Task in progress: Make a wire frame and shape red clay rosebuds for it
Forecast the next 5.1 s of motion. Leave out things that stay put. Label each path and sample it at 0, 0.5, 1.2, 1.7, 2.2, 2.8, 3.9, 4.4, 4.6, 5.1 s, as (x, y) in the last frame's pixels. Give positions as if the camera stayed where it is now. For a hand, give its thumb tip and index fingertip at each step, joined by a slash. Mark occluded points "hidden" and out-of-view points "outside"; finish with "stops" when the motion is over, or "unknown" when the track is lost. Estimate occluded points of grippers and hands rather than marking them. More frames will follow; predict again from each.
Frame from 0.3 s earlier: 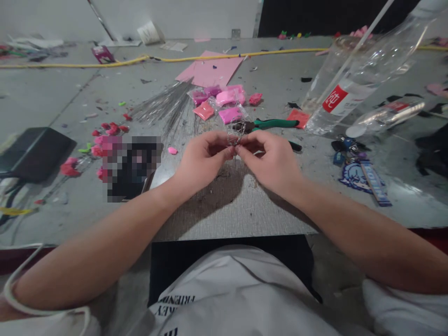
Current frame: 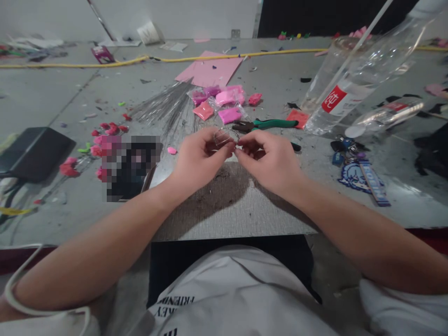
left hand: (235, 147)/(233, 148) (233, 148)/(231, 149) (236, 145)/(223, 149) (235, 145)/(223, 146) (236, 151)/(232, 147) (233, 151)/(229, 149) (225, 140)/(232, 140) (241, 153)/(229, 148) (239, 152)/(222, 142) (224, 137)/(212, 133)
right hand: (238, 154)/(236, 148) (240, 154)/(239, 159) (244, 155)/(238, 155) (244, 150)/(244, 154) (245, 152)/(246, 154) (244, 151)/(246, 159) (245, 143)/(251, 146) (250, 148)/(243, 142) (245, 151)/(237, 154) (242, 142)/(249, 155)

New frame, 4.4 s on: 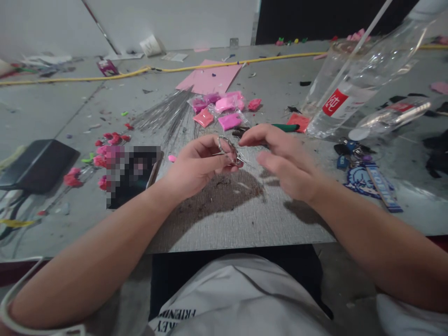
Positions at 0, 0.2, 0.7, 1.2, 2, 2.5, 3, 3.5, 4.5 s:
silver wire frame: (232, 155) (231, 158) (233, 149) (240, 148) (237, 151) (230, 162) (227, 159) (224, 163) (224, 179)
left hand: (242, 162)/(229, 156) (240, 161)/(222, 151) (224, 145)/(212, 141) (230, 152)/(235, 149) (246, 166)/(235, 167) (244, 166)/(241, 165) (242, 167)/(235, 162) (236, 171)/(231, 168) (238, 183)/(224, 184)
right hand: (251, 156)/(243, 150) (245, 159)/(238, 162) (243, 151)/(250, 162) (249, 150)/(249, 155) (240, 167)/(247, 174) (244, 166)/(259, 180) (240, 161)/(259, 180) (236, 167)/(253, 182) (231, 176)/(250, 189)

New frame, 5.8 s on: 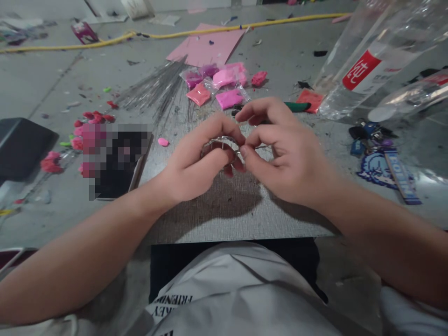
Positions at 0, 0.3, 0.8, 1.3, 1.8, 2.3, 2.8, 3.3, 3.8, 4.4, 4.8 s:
silver wire frame: (228, 147) (226, 139) (229, 137) (227, 135) (231, 138) (228, 141) (233, 153) (235, 154) (237, 150) (231, 140) (230, 140)
left hand: (232, 157)/(244, 147) (226, 147)/(234, 134) (231, 148)/(234, 138) (234, 143)/(235, 131) (238, 145)/(237, 136) (233, 151)/(240, 139) (237, 165)/(246, 151) (232, 159)/(234, 158) (236, 147)/(236, 150) (240, 147)/(237, 143) (236, 145)/(235, 143)
right hand: (246, 148)/(251, 164) (258, 140)/(266, 157) (251, 146)/(254, 161) (248, 145)/(255, 157) (252, 145)/(258, 155) (249, 153)/(244, 156) (246, 161)/(245, 168) (239, 162)/(245, 167) (233, 157)/(245, 163) (240, 146)/(239, 152) (245, 146)/(241, 152)

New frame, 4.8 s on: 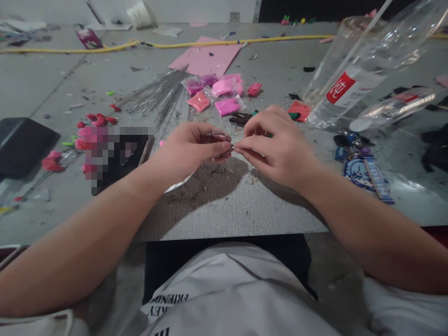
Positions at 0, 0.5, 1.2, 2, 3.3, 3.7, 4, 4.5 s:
silver wire frame: (228, 144) (228, 143) (232, 146) (236, 147) (232, 149) (233, 135) (226, 136) (232, 142)
left hand: (233, 148)/(232, 147) (235, 148)/(234, 145) (236, 150)/(231, 150) (235, 151)/(226, 156) (228, 153)/(237, 156) (233, 138)/(235, 123) (233, 146)/(229, 136) (230, 146)/(231, 147)
right hand: (241, 150)/(238, 155) (235, 146)/(239, 147) (235, 141)/(248, 154) (241, 148)/(252, 154) (243, 148)/(246, 154) (249, 139)/(243, 144) (247, 148)/(238, 147) (241, 148)/(245, 150)

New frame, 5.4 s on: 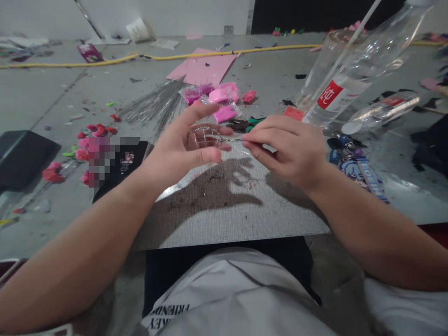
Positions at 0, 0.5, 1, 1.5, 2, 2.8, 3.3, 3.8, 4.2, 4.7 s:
silver wire frame: (221, 138) (221, 144) (224, 150) (229, 161) (223, 144) (233, 158) (231, 158) (231, 148) (232, 155) (236, 157)
left hand: (227, 161)/(227, 112) (228, 151)/(223, 144) (229, 155)/(232, 151) (222, 159)/(235, 167) (230, 146)/(224, 146) (243, 166)/(236, 165) (229, 159)/(234, 161) (231, 151)/(241, 139) (241, 164)/(235, 163) (229, 165)/(240, 165)
right hand: (246, 146)/(240, 151) (244, 152)/(243, 158) (240, 157)/(252, 159) (242, 164)/(264, 165) (238, 171)/(236, 147) (242, 165)/(243, 169) (237, 155)/(245, 165) (248, 157)/(244, 161) (246, 164)/(245, 163) (241, 157)/(242, 161)

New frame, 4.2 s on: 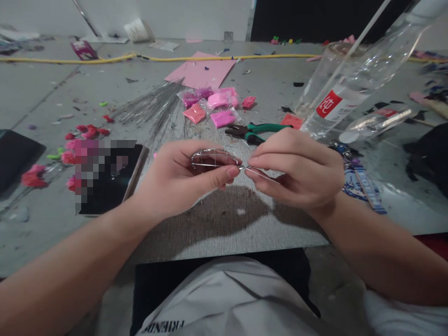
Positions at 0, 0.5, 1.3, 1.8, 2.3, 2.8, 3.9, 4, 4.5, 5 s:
silver wire frame: (234, 164) (237, 167) (230, 159) (231, 157) (230, 159) (227, 153) (224, 156) (226, 157) (225, 150) (227, 164)
left hand: (244, 174)/(237, 173) (230, 174)/(243, 175) (236, 162)/(230, 145) (229, 163)/(229, 148) (231, 165)/(237, 162) (237, 173)/(232, 141) (231, 170)/(219, 137) (230, 169)/(220, 134) (227, 149)/(224, 150) (227, 159)/(226, 157)
right hand: (248, 174)/(248, 174) (244, 166)/(244, 171) (246, 168)/(243, 169) (241, 162)/(241, 165) (248, 160)/(245, 167) (249, 157)/(249, 160) (247, 162)/(248, 157) (251, 159)/(249, 158) (253, 158)/(242, 163) (252, 168)/(247, 172)

